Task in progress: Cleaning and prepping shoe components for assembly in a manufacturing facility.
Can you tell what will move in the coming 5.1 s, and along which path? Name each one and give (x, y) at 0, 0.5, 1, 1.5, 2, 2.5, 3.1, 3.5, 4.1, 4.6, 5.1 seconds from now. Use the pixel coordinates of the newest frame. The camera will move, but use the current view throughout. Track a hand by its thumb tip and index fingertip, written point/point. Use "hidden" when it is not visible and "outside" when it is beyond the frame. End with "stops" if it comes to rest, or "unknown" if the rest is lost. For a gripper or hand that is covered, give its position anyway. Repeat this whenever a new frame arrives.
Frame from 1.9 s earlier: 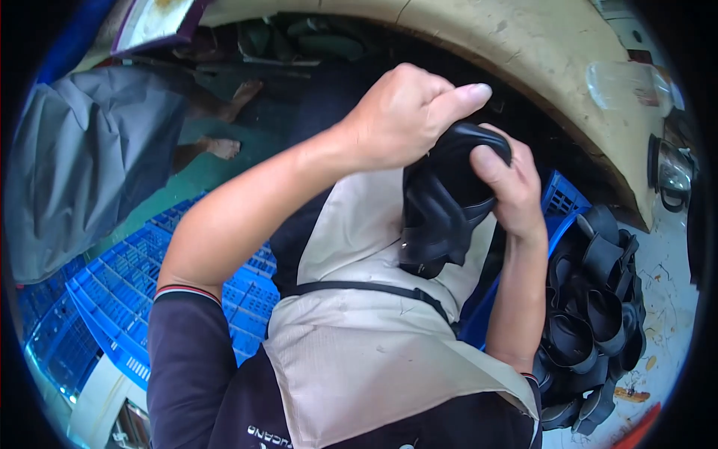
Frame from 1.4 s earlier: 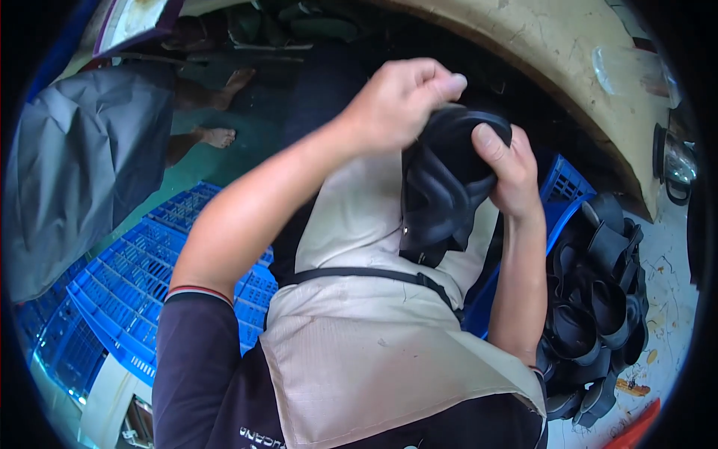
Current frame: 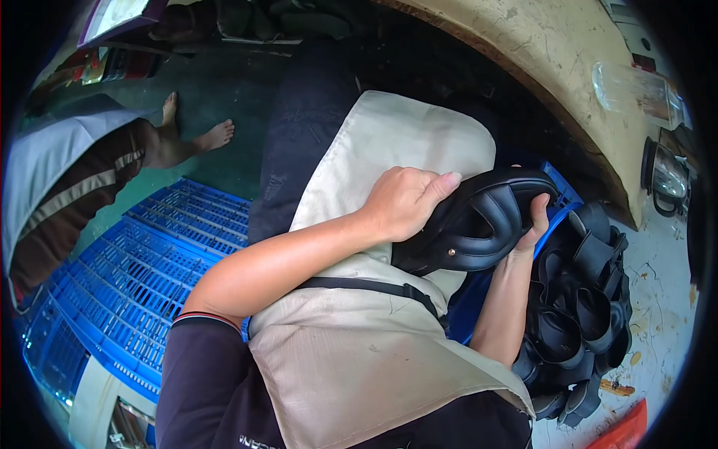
black wedge sandal: (473, 222) (488, 224) (550, 281) (500, 264) (507, 246) (428, 177) (385, 161) (421, 179) (404, 181) (524, 276) (541, 270)
left hand: (452, 177)/(424, 209) (467, 188)/(448, 205) (634, 170)/(609, 187) (587, 158)/(550, 172) (578, 143)/(544, 163) (384, 45)/(420, 69) (330, 59)/(366, 76) (375, 70)/(409, 100) (356, 99)/(392, 120) (538, 247)/(494, 213) (525, 189)/(478, 222)
right hand: (548, 195)/(511, 171) (550, 215)/(510, 180) (562, 250)/(548, 226) (522, 221)/(505, 223) (519, 203)/(502, 203) (519, 172)/(482, 149) (402, 186)/(407, 142) (447, 212)/(432, 159) (417, 207)/(447, 154) (529, 258)/(550, 195) (583, 236)/(555, 170)

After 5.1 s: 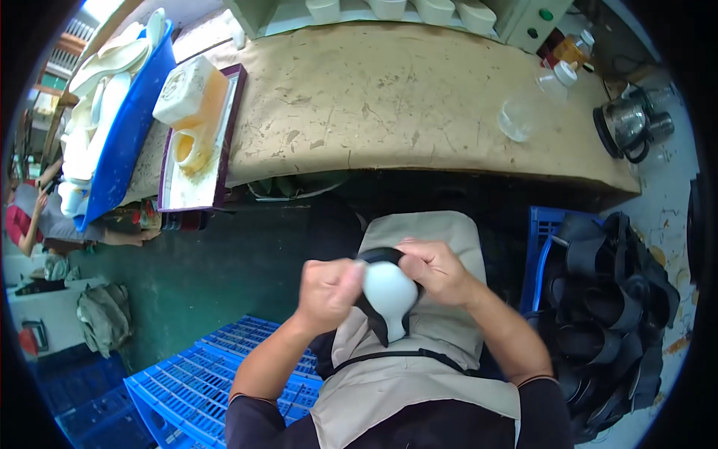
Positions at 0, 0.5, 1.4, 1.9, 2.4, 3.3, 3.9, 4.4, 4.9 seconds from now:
black wedge sandal: (388, 294) (388, 283) (329, 291) (338, 283) (335, 287) (332, 289) (300, 301) (322, 291) (367, 274)
left hand: (348, 271)/(346, 286) (379, 297)/(356, 233) (330, 300)/(303, 240) (311, 257)/(314, 226) (314, 260)/(315, 235) (318, 276)/(306, 249) (238, 274)/(268, 266) (260, 258)/(295, 251) (341, 306)/(328, 263)
right hand: (406, 272)/(385, 253) (404, 201)/(386, 209) (336, 290)/(333, 257) (335, 256)/(320, 230) (331, 260)/(326, 236) (350, 299)/(348, 273) (311, 305)/(310, 279) (327, 288)/(329, 287) (379, 276)/(367, 274)

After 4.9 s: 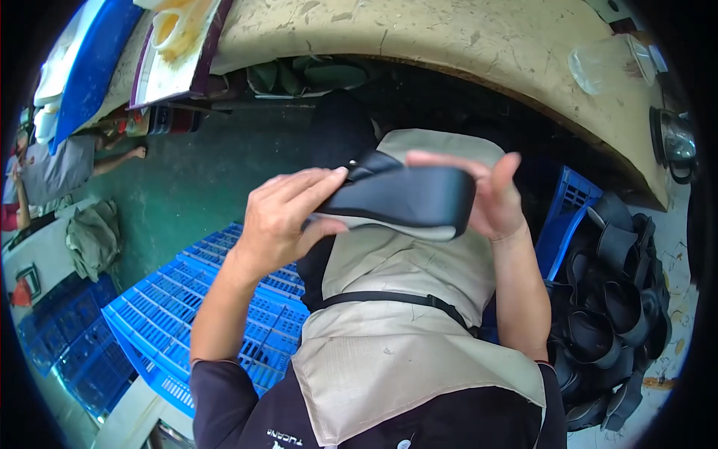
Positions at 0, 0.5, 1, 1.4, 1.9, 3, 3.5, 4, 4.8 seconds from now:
black wedge sandal: (393, 196) (333, 202) (317, 205) (313, 202) (71, 322) hidden hidden hidden hidden
dark grey shoe upper with insole: hidden hidden hidden hidden hidden hidden hidden (669, 335) (686, 289)
left hand: (348, 239)/(335, 173) (293, 187)/(276, 161) (296, 195)/(265, 159) (264, 161)/(260, 150) (161, 209)/(174, 196) (569, 287)/(570, 276) (650, 319)/(643, 318) (662, 312)/(661, 308) unknown
right hand: (411, 202)/(391, 196) (369, 242)/(354, 214) (341, 237)/(340, 219) (335, 232)/(335, 210) (113, 357)/(62, 288) unknown

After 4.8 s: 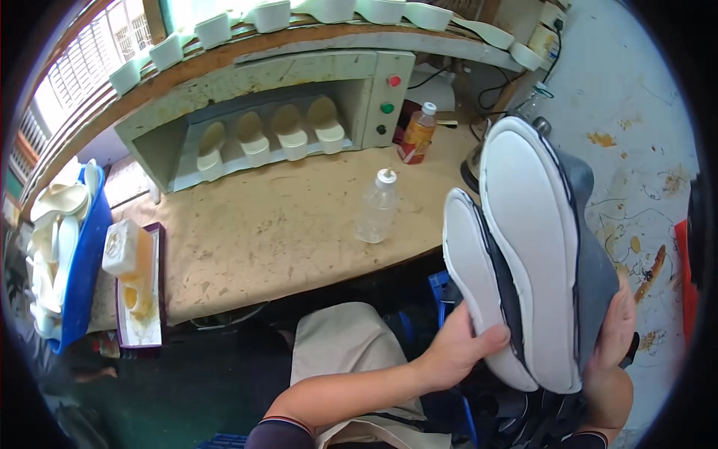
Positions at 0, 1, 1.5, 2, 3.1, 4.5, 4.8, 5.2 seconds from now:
dark grey shoe upper with insole: (485, 286) (297, 362) (239, 371) hidden (266, 363) (266, 362) (275, 374) (258, 366)
dark grey shoe upper with insole: (544, 253) (426, 204) stops
white wedge sole: hidden hidden hidden (83, 246) (300, 358) (272, 383) (272, 394) (270, 391)
left hand: (504, 329)/(505, 292) (306, 369)/(296, 344) (301, 364)/(303, 361) (206, 403)/(202, 392) (230, 347)/(246, 343) (234, 367)/(251, 363) (248, 386)/(262, 375) (228, 380)/(239, 363)
right hand: (614, 298)/(588, 279) (427, 69)/(434, 64) outside (110, 337)/(75, 213) (312, 365)/(307, 352) (285, 388)/(293, 381) (292, 400)/(302, 391) (298, 387)/(290, 385)

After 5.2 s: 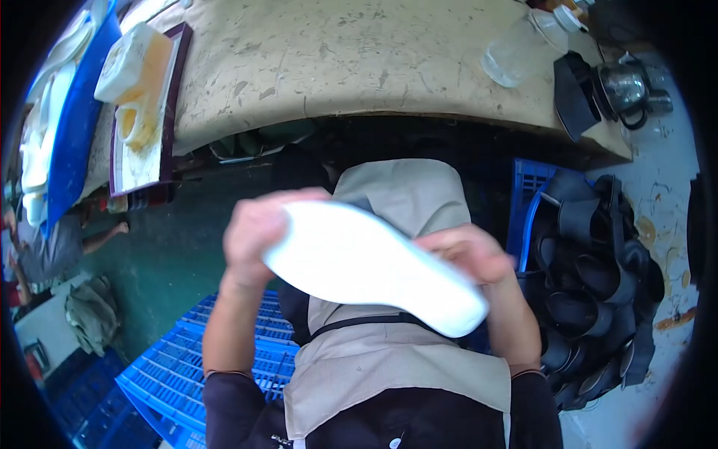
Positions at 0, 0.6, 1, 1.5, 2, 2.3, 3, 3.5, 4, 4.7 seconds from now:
dark grey shoe upper with insole: (359, 207) (340, 227) (343, 228) (342, 235) (337, 242) (332, 244) (338, 242) (340, 248) (360, 236) (366, 228)
white wedge sole: (372, 266) (386, 231) (380, 227) (373, 227) (367, 228) (362, 230) (380, 224) (371, 225) (394, 222) (333, 220)
left hand: (284, 230)/(315, 193) (309, 185)/(328, 168) (322, 180)/(347, 175) (320, 180)/(344, 181) (323, 191)/(341, 179) (315, 191)/(340, 180) (334, 212)/(346, 182) (348, 240)/(355, 207) (372, 275)/(359, 202) (333, 214)/(325, 199)
right hand: (439, 271)/(404, 257) (395, 263)/(378, 210) (385, 257)/(374, 220) (379, 252)/(369, 219) (373, 270)/(368, 208) (371, 276)/(369, 201) (377, 257)/(372, 204) (360, 273)/(360, 214) (377, 263)/(385, 210) (376, 231)/(376, 213)

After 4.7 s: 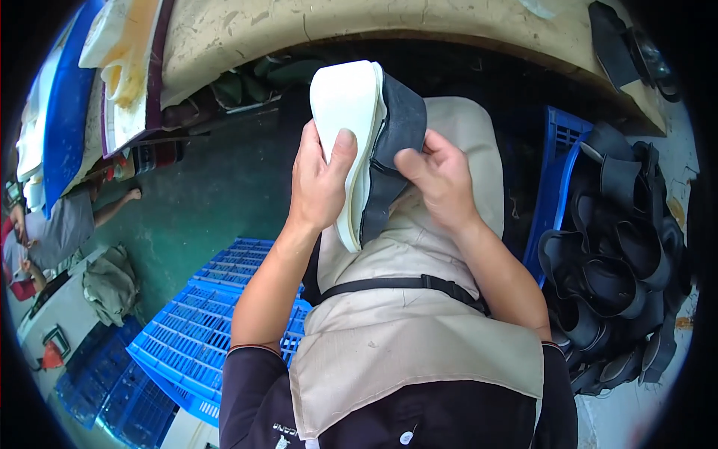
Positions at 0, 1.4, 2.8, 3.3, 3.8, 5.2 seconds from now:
dark grey shoe upper with insole: (390, 152) (363, 153) (254, 106) (222, 134) (237, 139) (261, 158)
white wedge sole: (347, 140) (326, 140) (259, 1) (227, 47) (232, 64) (255, 94)
clear bottle with needle nozzle: (544, 6) (544, 6) hidden (464, 31) (458, 64) (464, 79)
left hand: (346, 130)/(336, 118) (325, 141)/(325, 138) (249, 124)/(216, 46) (219, 152)/(190, 81) (227, 156)/(203, 91) (247, 171)/(230, 110)
right hand: (403, 154)/(403, 134) (343, 213)/(345, 192) unknown

